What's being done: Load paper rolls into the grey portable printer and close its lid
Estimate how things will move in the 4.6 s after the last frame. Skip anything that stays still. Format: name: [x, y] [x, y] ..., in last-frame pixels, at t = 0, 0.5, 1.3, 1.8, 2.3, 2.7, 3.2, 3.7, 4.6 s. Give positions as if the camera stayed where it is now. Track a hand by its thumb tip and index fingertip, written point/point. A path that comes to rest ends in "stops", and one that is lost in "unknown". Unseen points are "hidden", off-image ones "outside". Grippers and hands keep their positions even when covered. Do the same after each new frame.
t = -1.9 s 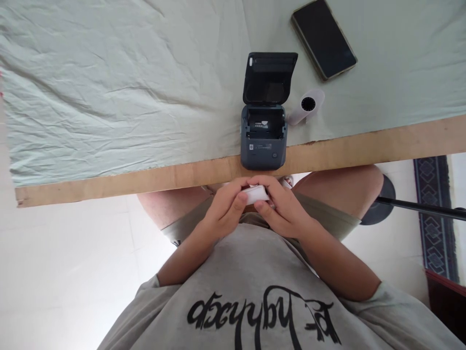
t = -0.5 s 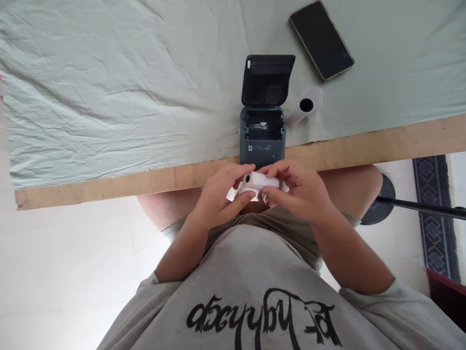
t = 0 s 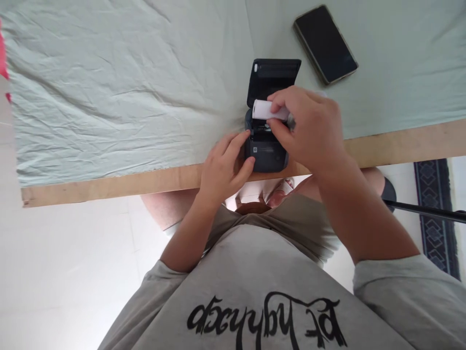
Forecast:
white paper roll with narrow core: [269, 110] [270, 114] [265, 123] [267, 134] [268, 139] [268, 141] [268, 152] stops
left hand: [252, 158]/[251, 133] [252, 158]/[251, 133] [252, 158]/[250, 133] [253, 155]/[245, 132] [260, 155]/[247, 134] [262, 156]/[248, 134] [263, 159]/[247, 126] [265, 167]/[258, 131] [276, 175]/[246, 128]
right hand: [272, 120]/[271, 119] [272, 122]/[270, 118] [268, 124]/[272, 130] [275, 146]/[273, 155] [271, 160]/[269, 162] [281, 113]/[279, 57] [278, 125]/[300, 144] [273, 131]/[308, 141] [283, 132]/[297, 152]

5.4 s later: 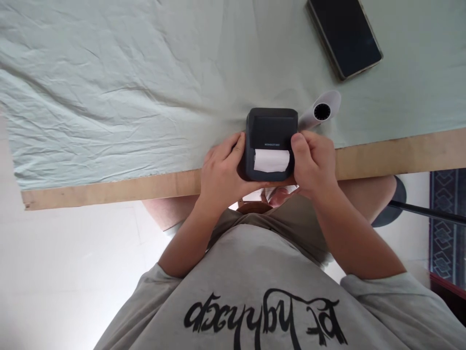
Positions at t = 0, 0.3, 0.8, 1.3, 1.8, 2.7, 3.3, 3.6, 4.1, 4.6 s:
white paper roll with narrow core: [272, 159] [272, 159] [272, 159] [271, 142] [272, 141] [382, 149] [355, 113] stops
white paper roll with wide black core: [320, 113] [320, 113] [320, 113] [320, 113] [320, 113] [320, 113] [320, 113] [320, 113] [314, 123] [312, 122]
left hand: [276, 180]/[253, 135] [275, 183]/[249, 134] [266, 167]/[248, 133] [264, 167]/[248, 135] [255, 170]/[248, 136] [251, 171]/[250, 135] [251, 169]/[250, 135] stops
right hand: [291, 133]/[308, 159] [283, 142]/[303, 160] [299, 129]/[318, 136] [285, 129]/[280, 127] [280, 137]/[268, 126] [354, 146]/[377, 142] [341, 128]/[367, 99] [327, 137]/[343, 120] [308, 134]/[311, 112] [301, 132]/[302, 119]

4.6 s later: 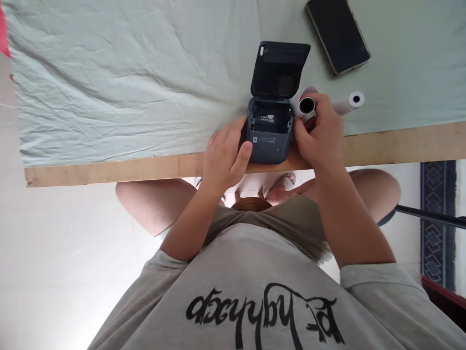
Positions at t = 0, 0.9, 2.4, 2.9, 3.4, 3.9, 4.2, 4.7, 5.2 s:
white paper roll with wide black core: [305, 107] [304, 110] [305, 104] [306, 106] [306, 110] [327, 102] [325, 107] [313, 102] [275, 96]
right hand: [295, 120]/[296, 107] [295, 128]/[294, 108] [292, 132]/[302, 95] [294, 126]/[294, 110] [295, 132]/[291, 105] [307, 125]/[319, 93] [308, 126]/[324, 107] [305, 119]/[304, 102] [270, 108]/[270, 101]

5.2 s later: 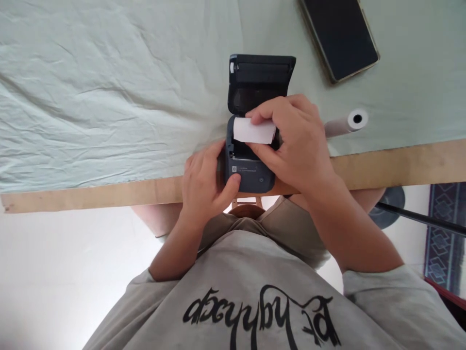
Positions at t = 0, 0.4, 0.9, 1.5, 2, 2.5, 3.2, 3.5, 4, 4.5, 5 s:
grey portable printer: [250, 150] [250, 150] [250, 150] [250, 150] [250, 150] [254, 149] [254, 153] [254, 153] [254, 153] [254, 159] [252, 137]
white paper roll with wide black core: [254, 130] [252, 138] [252, 139] [249, 150] [249, 159] [252, 157] [251, 172] [252, 173] [253, 171] [251, 179] [252, 150]
left hand: [240, 176]/[228, 142] [240, 176]/[229, 142] [240, 175]/[229, 143] [238, 177]/[231, 144] [247, 163]/[234, 125] [247, 166]/[229, 125] [245, 166]/[232, 126] [244, 165]/[233, 127] [258, 187]/[235, 126] [263, 202]/[235, 129] [263, 180]/[234, 102]
right hand: [255, 134]/[253, 128] [255, 137]/[256, 145] [259, 144]/[256, 138] [257, 157]/[253, 166] [260, 178]/[260, 179] [290, 123]/[296, 81] [255, 151]/[254, 125] [258, 151]/[248, 123] [285, 148]/[274, 119] [283, 161]/[266, 125] [277, 132]/[257, 96]

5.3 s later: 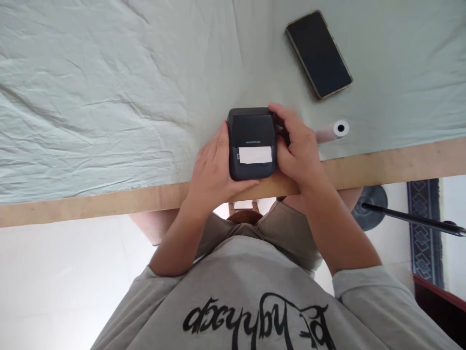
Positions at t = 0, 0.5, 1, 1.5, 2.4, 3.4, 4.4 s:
left hand: [263, 184]/[232, 120] [258, 184]/[234, 127] [260, 182]/[235, 130] [257, 180]/[235, 129] [203, 153]/[186, 150] [207, 149]/[220, 161] [254, 181]/[232, 131]
right hand: [280, 142]/[265, 109] [274, 141]/[277, 98] [275, 143]/[276, 102] [274, 142]/[275, 103] [272, 141]/[278, 103] [269, 138]/[276, 105] [270, 144]/[276, 100]

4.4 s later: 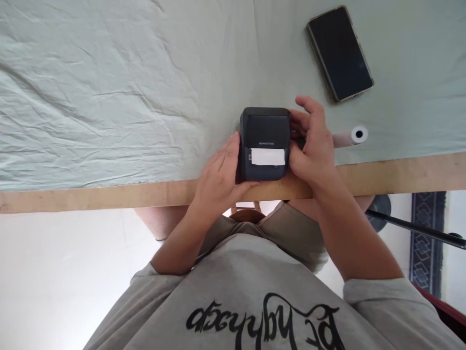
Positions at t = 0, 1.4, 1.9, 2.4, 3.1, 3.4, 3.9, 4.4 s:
white paper roll with narrow core: [351, 137] [351, 137] [351, 137] [351, 137] [348, 137] [343, 141] [333, 145] [333, 144]
white paper roll with wide black core: [268, 157] [267, 141] [430, 103] [415, 128] [399, 130] stops
left hand: [263, 182]/[246, 131] [253, 173]/[243, 138] stops
right hand: [282, 146]/[294, 101] [275, 140]/[260, 126] [397, 121]/[387, 84] [376, 132]/[397, 125] [337, 152]/[363, 117] [330, 147]/[344, 130] [323, 152]/[331, 132] [321, 154]/[332, 126]

